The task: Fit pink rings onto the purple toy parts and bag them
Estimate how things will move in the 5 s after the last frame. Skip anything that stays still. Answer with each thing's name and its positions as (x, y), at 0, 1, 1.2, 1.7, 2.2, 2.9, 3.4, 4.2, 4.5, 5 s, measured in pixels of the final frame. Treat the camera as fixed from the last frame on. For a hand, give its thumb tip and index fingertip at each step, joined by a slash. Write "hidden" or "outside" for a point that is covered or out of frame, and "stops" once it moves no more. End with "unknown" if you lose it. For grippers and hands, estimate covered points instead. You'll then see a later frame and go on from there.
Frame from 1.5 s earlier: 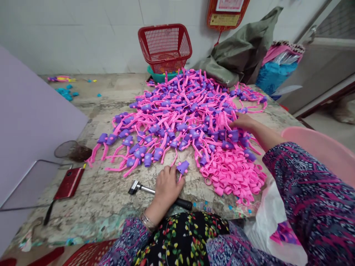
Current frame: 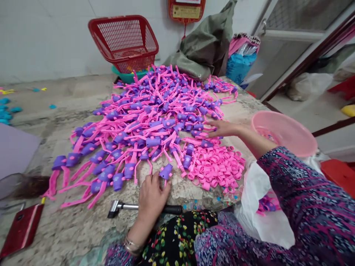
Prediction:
heap of purple and pink toy parts: (155, 115) (154, 117) (152, 117) (146, 121) (149, 119) (149, 118) (149, 118) (139, 125) (138, 126) (122, 126)
right hand: (206, 137)/(204, 124) (205, 132)/(198, 130) (203, 126)/(195, 123) (141, 140)/(128, 131) (188, 152)/(184, 137) (186, 148)/(184, 138) (197, 138)/(192, 133) (154, 125)/(153, 121) (119, 119)/(125, 110) (164, 157)/(163, 157)

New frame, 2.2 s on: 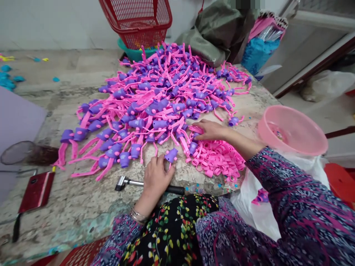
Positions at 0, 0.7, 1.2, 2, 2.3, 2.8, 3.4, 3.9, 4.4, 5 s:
purple toy part with pink arms: (171, 156) (171, 156) (171, 155) (170, 155) (170, 155) (172, 154) (168, 153) (165, 156) (164, 170) (184, 179)
purple toy part with pink arms: hidden hidden hidden hidden hidden hidden hidden (182, 135) (180, 146) (180, 146)
heap of purple and pink toy parts: (160, 100) (159, 99) (159, 98) (154, 105) (153, 106) (151, 105) (168, 102) stops
left hand: (172, 164)/(164, 156) (172, 165)/(163, 155) (172, 165)/(164, 155) (168, 163)/(162, 153) (168, 164)/(163, 154) (167, 163)/(162, 154) (167, 161)/(160, 152) (165, 163)/(159, 154) (169, 179)/(164, 166) (186, 191)/(184, 176)
right hand: (194, 138)/(191, 124) (193, 135)/(191, 125) (205, 126)/(200, 121) (165, 106)/(163, 102) (129, 96)/(134, 87) (173, 139)/(171, 140) (176, 164)/(175, 158) (185, 138)/(183, 140) unknown

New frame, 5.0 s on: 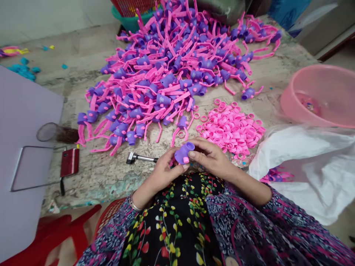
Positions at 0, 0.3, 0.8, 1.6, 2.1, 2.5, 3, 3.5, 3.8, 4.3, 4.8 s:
purple toy part with pink arms: (184, 154) (184, 154) (184, 154) (192, 152) (181, 164) (179, 163) (168, 161) (165, 155) (166, 151) stops
small pink ring: (181, 134) (181, 134) (181, 134) (181, 134) (181, 134) (181, 134) (182, 141) (183, 149) (183, 156) (185, 158) (190, 153)
left hand: (187, 165)/(185, 152) (188, 162)/(183, 157) (185, 165)/(180, 161) (173, 161)/(182, 153) (168, 154)/(189, 163) (172, 150)/(182, 170) (160, 146)/(184, 160) (177, 163)/(177, 163) (182, 159)/(178, 157) (181, 159)/(177, 154) (182, 161)/(180, 154)
right hand: (188, 153)/(181, 147) (191, 156)/(181, 147) (187, 159)/(183, 146) (194, 152)/(191, 144) (178, 171)/(178, 161) (179, 170)/(176, 159) (183, 137)/(182, 135) (185, 152)/(182, 152) (186, 161)/(181, 154) (186, 165)/(183, 156) (192, 157)/(189, 150)

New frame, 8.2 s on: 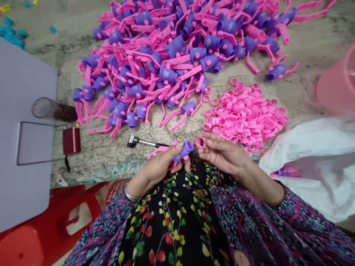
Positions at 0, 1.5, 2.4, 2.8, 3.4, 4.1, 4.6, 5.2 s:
purple toy part with pink arms: (184, 151) (189, 152) (186, 149) (185, 154) (185, 157) (187, 160) (188, 162) (196, 162)
small pink ring: (201, 143) (199, 146) (196, 147) (194, 151) (194, 153) (197, 157) (199, 159) (207, 161)
left hand: (184, 143)/(187, 164) (187, 145)/(186, 170) (192, 147)/(184, 159) (187, 147)/(186, 158) (188, 148)/(190, 162) (192, 152)/(185, 166) (195, 154)/(188, 166) (199, 148)/(195, 162)
right hand: (205, 143)/(200, 136) (203, 148)/(200, 141) (194, 150)/(196, 145) (190, 158)/(190, 147) (192, 158)/(190, 153) (195, 163)/(193, 157) (195, 164)/(194, 159) (206, 126)/(188, 137)

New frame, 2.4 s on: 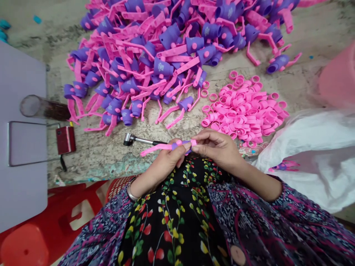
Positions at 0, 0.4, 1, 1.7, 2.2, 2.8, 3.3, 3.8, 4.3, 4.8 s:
purple toy part with pink arms: (184, 146) (182, 152) (182, 155) (185, 158) (186, 159) (194, 160) (195, 166) (195, 169) (185, 158) (312, 137)
small pink ring: (194, 144) (192, 149) (192, 151) (195, 155) (197, 156) (205, 159) (208, 170) (204, 172) (195, 156) (348, 132)
left hand: (190, 144)/(182, 157) (184, 145)/(184, 155) (186, 146)/(188, 159) (190, 150)/(183, 163) (193, 151)/(186, 164) (197, 146)/(193, 159) (205, 163)/(202, 162) (203, 162)/(199, 162) (185, 140)/(188, 160) (202, 154)/(201, 154)
right hand: (192, 148)/(193, 142) (188, 156)/(187, 145) (190, 156)/(188, 150) (192, 161)/(191, 155) (193, 162)/(192, 156) (203, 123)/(185, 134) (203, 132)/(180, 154) (199, 140)/(183, 155) (205, 127)/(174, 141) (310, 126)/(284, 128)

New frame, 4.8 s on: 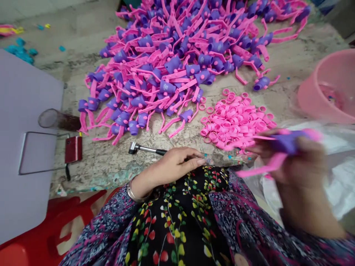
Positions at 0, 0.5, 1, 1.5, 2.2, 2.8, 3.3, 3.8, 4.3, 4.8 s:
purple toy part with pink arms: (186, 116) (184, 118) (196, 145) (204, 140) (193, 147) (188, 152) (184, 145) (180, 146) (181, 149) (178, 151)
small pink ring: hidden hidden hidden hidden hidden hidden (210, 137) (196, 150) (195, 152) (202, 148)
left hand: (202, 158)/(201, 160) (177, 134)/(175, 138) (179, 163)/(179, 166) (169, 140)/(172, 133) (189, 163)/(175, 141) (184, 143)/(190, 150) (183, 137)/(182, 163) (197, 156)/(191, 153) (194, 160)/(190, 160) (187, 154)/(189, 162)
right hand: (286, 133)/(268, 135) (307, 151)/(305, 152) (199, 151)/(195, 136) (205, 141)/(209, 137) (195, 152)/(200, 145) (189, 158)/(189, 150) (209, 138)/(210, 138) (196, 152)/(196, 151) (197, 155)/(192, 150) (206, 152)/(202, 143)

